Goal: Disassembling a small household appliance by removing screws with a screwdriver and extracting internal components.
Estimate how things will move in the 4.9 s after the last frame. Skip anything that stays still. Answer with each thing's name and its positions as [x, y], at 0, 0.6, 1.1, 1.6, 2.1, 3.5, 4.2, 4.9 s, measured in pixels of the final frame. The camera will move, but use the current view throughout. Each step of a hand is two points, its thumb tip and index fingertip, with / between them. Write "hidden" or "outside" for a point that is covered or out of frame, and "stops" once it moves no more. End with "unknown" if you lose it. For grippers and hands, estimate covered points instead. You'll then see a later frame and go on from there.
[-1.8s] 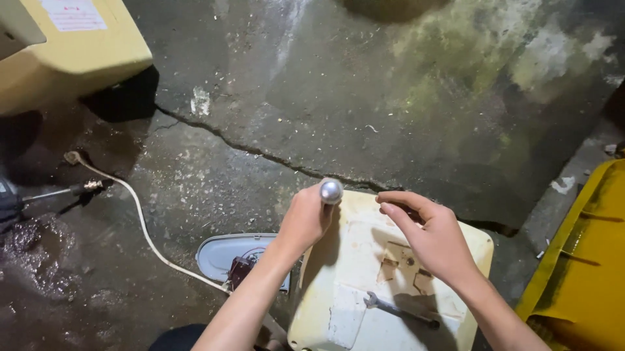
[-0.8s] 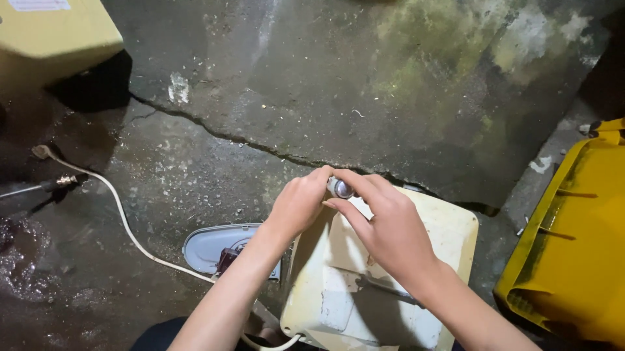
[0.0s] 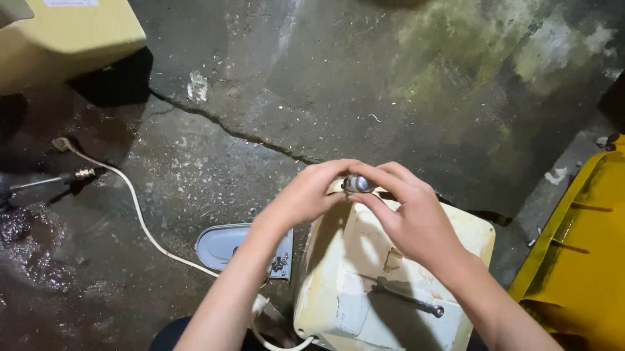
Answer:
left hand: [346, 198]/[360, 166] [340, 196]/[346, 174] [342, 195]/[340, 175] [346, 194]/[350, 181] [344, 197]/[353, 188] [341, 192]/[345, 166] [345, 194]/[344, 178] [343, 197]/[353, 173]
right hand: [356, 199]/[352, 165] [346, 209]/[344, 160] [347, 193]/[348, 163] [372, 194]/[362, 168] [376, 210]/[366, 187] [349, 188]/[346, 160] [340, 197]/[350, 174] [361, 196]/[361, 179]

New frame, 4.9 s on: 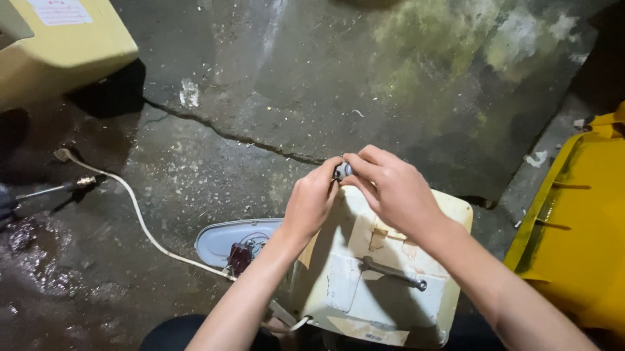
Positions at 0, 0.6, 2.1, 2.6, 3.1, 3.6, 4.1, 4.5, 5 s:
left hand: [333, 184]/[342, 160] [328, 177]/[331, 157] [336, 182]/[338, 170] [332, 189]/[342, 145] [341, 194]/[343, 135] [337, 189]/[339, 147] [335, 184]/[338, 157] [333, 186]/[332, 160] [337, 184]/[336, 176]
right hand: [347, 178]/[347, 164] [342, 173]/[338, 148] [349, 182]/[330, 146] [348, 183]/[334, 164] [351, 192]/[332, 153] [352, 187]/[329, 154] [363, 179]/[340, 152] [343, 180]/[342, 164] [350, 188]/[335, 164]

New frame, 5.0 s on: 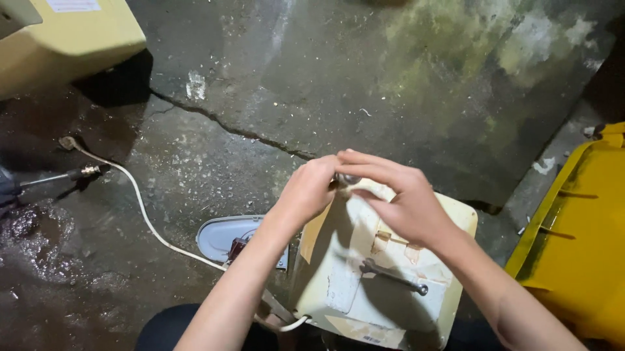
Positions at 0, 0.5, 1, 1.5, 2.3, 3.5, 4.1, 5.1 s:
grey-handled screwdriver with metal cap: [345, 178] [345, 175] [340, 179] [329, 157] [330, 162] [339, 178] [336, 182] [332, 178]
left hand: [339, 185]/[338, 177] [344, 190]/[349, 161] [335, 194]/[337, 159] [339, 174]/[330, 159] [337, 176]/[332, 166] [325, 188]/[331, 171] [319, 186]/[336, 177] [335, 192]/[342, 163]
right hand: [352, 190]/[338, 166] [350, 187]/[337, 171] [344, 197]/[340, 169] [359, 178]/[365, 149] [362, 171]/[362, 161] [334, 185]/[338, 160] [326, 191]/[349, 185] [343, 185]/[326, 172]

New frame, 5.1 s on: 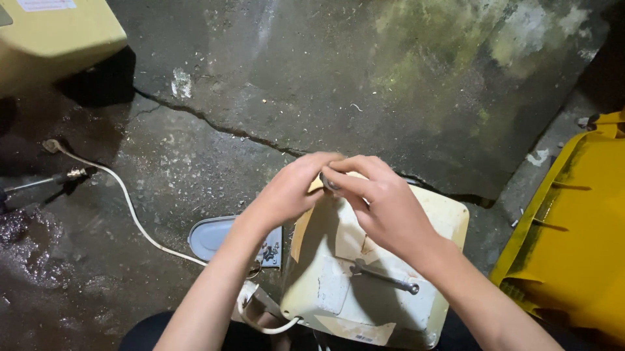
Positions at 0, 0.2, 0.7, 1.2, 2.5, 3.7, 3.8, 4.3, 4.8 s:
grey-handled screwdriver with metal cap: [329, 180] [334, 178] [333, 175] [336, 179] [339, 172] [338, 170] [334, 174] [332, 172] [326, 176]
left hand: [332, 194]/[339, 164] [342, 194]/[334, 176] [331, 186]/[329, 166] [330, 189]/[343, 168] [329, 187]/[338, 163] [326, 183]/[334, 161] [330, 186]/[342, 162] [331, 183]/[328, 167] [331, 187]/[338, 169]
right hand: [340, 190]/[322, 176] [335, 187]/[331, 167] [339, 186]/[332, 166] [340, 192]/[324, 165] [335, 185]/[330, 163] [337, 182]/[329, 170] [336, 184]/[328, 168] [333, 182]/[328, 163] [345, 185]/[327, 169]

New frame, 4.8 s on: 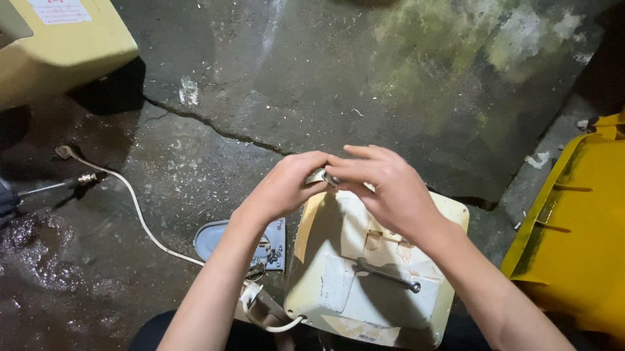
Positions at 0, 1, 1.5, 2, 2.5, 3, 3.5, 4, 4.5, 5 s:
grey-handled screwdriver with metal cap: [325, 176] [320, 166] [302, 154] [286, 145] [216, 152] [172, 169] [331, 273] [497, 250] [482, 230] [401, 212]
white power cord with plug: [157, 243] [157, 243] [157, 243] [157, 243] [157, 243] [157, 243] [157, 243] [157, 243] [158, 247] [154, 256]
left hand: [330, 187]/[336, 170] [323, 180]/[326, 153] [312, 166]/[311, 144] [290, 141]/[289, 133] [224, 142]/[213, 146] [169, 157]/[164, 147] [333, 244]/[347, 261] [311, 260]/[298, 235] [266, 284]/[265, 273] [284, 278]/[271, 274]
right hand: [343, 184]/[325, 169] [354, 174]/[340, 142] [366, 156]/[365, 136] [341, 170]/[307, 206] [299, 214]/[286, 230] [322, 251]/[325, 246] [448, 298]/[395, 289] [537, 230]/[475, 234] [496, 212]/[465, 227] [387, 225]/[400, 216]

